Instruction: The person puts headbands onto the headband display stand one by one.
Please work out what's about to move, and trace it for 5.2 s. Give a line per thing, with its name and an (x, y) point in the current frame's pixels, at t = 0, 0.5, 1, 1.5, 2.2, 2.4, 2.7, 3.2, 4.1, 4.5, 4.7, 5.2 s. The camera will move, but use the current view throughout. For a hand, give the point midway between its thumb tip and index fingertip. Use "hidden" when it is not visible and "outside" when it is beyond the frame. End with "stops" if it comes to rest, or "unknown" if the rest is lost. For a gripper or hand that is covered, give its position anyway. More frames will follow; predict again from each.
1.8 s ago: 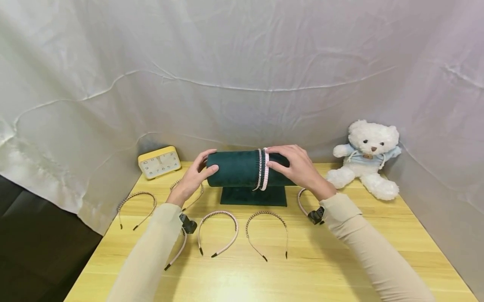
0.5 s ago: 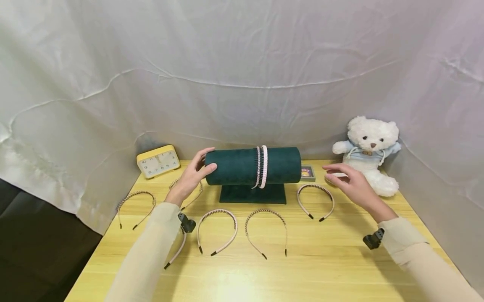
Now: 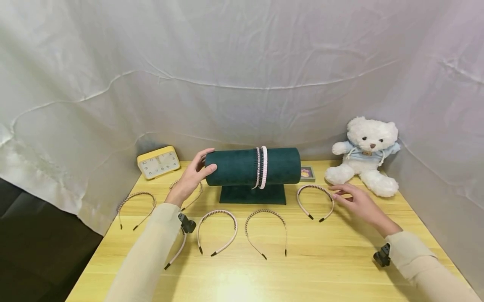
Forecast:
thick pink headband with dark beads: (315, 200) (315, 201) (318, 205) (321, 207) (324, 212) (325, 212) (329, 212) (334, 215) (334, 221) (337, 225) (336, 221) (335, 218)
right hand: (332, 191) (332, 200) (335, 205) (334, 203) (335, 205) (334, 205) (338, 202) (342, 199) (345, 208) (346, 209) (348, 209) (351, 205)

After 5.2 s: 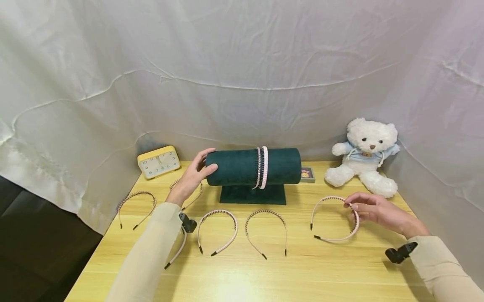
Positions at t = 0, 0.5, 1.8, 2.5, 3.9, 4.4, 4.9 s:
thick pink headband with dark beads: (336, 218) (334, 198) (311, 167) (302, 166) (299, 166) (297, 166) (294, 165)
right hand: (351, 205) (347, 189) (315, 158) (303, 154) (303, 159) (300, 156) (296, 156)

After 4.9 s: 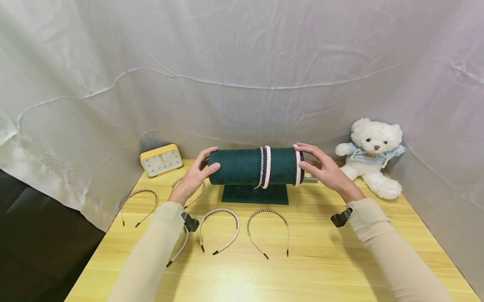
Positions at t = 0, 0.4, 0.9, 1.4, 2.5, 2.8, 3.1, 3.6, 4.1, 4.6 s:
thick pink headband with dark beads: (297, 165) (290, 165) (287, 166) (287, 166) (275, 166) stops
right hand: (299, 156) (292, 157) (290, 154) (288, 156) (277, 156) (282, 152) (293, 152) (281, 177) (262, 207) (266, 214)

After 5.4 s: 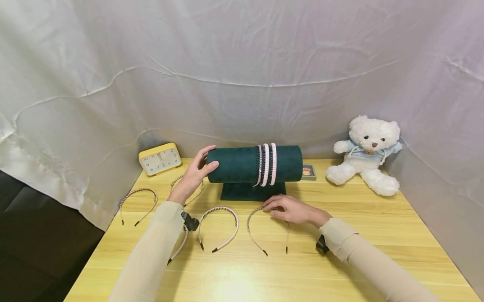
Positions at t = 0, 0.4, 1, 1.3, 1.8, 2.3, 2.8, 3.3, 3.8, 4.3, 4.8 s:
thin pink and black beaded headband: (268, 226) (275, 223) (276, 224) (279, 224) (278, 223) (278, 222) (288, 218) (298, 208) (310, 202) (324, 194) (322, 170)
right hand: (267, 212) (274, 208) (279, 205) (282, 204) (287, 207) (290, 209) (300, 204) (309, 195) (317, 188) (330, 178) (329, 159)

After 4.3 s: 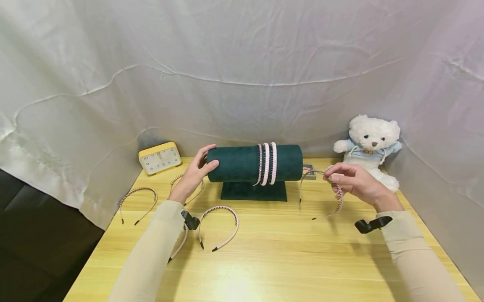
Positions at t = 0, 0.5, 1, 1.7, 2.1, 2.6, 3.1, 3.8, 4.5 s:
thin pink and black beaded headband: (324, 193) (322, 170) (311, 166) (304, 165) (299, 164) (301, 164) (295, 163) (282, 164) (281, 164)
right hand: (331, 177) (329, 158) (314, 156) (303, 151) (300, 150) (301, 153) (293, 153) (280, 155) (282, 153)

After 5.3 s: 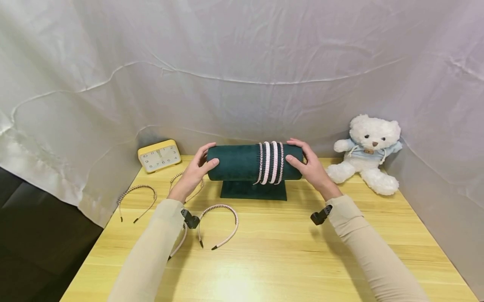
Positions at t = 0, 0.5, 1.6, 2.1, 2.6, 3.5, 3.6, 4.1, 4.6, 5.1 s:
thick pink headband with dark beads: (179, 236) (179, 236) (179, 236) (179, 236) (179, 236) (165, 237) (164, 237) (165, 232) (166, 232) (168, 229)

